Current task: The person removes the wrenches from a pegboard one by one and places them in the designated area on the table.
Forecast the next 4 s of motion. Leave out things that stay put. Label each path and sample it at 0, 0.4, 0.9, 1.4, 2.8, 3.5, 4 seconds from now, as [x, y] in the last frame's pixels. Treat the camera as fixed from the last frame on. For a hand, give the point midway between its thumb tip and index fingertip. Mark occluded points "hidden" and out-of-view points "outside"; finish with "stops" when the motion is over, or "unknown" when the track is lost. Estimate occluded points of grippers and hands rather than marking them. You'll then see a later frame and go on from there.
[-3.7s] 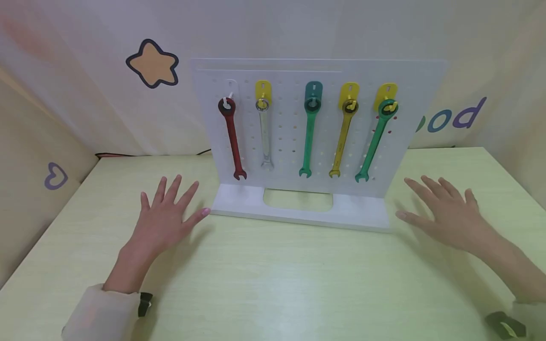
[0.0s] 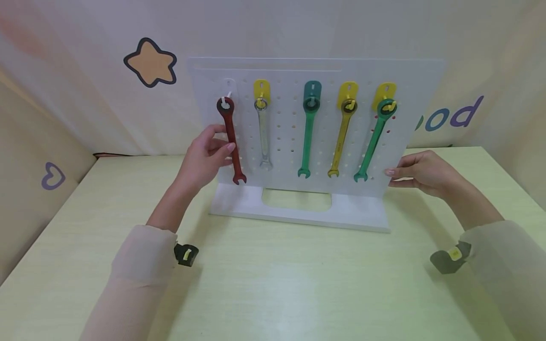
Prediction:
red wrench: [232, 142] [232, 145] [232, 151] [234, 149] [281, 219] [306, 236] [312, 258]
left hand: [239, 140] [239, 143] [240, 147] [241, 144] [285, 206] [307, 221] [312, 240]

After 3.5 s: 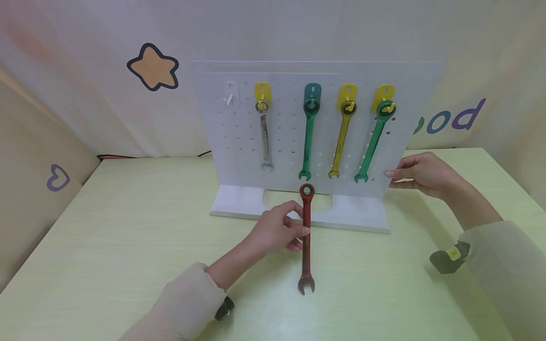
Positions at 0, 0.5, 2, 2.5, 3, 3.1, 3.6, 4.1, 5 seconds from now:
red wrench: [307, 237] [314, 259] [312, 279] stops
left hand: [308, 222] [314, 240] [309, 254] [307, 222] [290, 189] [286, 185] [271, 171] [264, 158] [266, 152]

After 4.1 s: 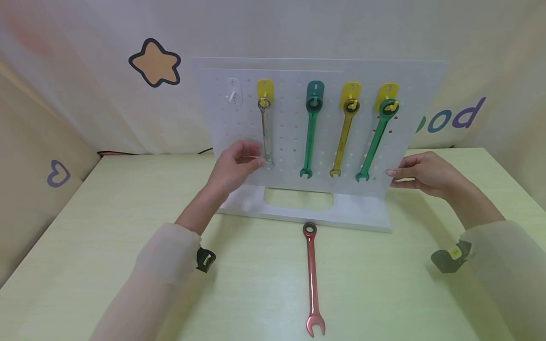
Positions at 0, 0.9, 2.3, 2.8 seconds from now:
left hand: [266, 156] [267, 151] [269, 147] [269, 145]

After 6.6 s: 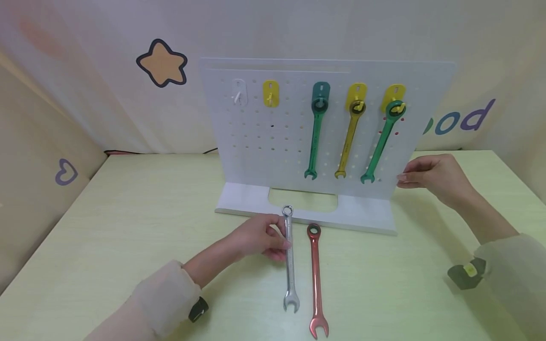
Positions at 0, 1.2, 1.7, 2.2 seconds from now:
silver wrench: [289, 256] [285, 271] stops
left hand: [290, 238] [284, 246] [295, 213] [302, 170]

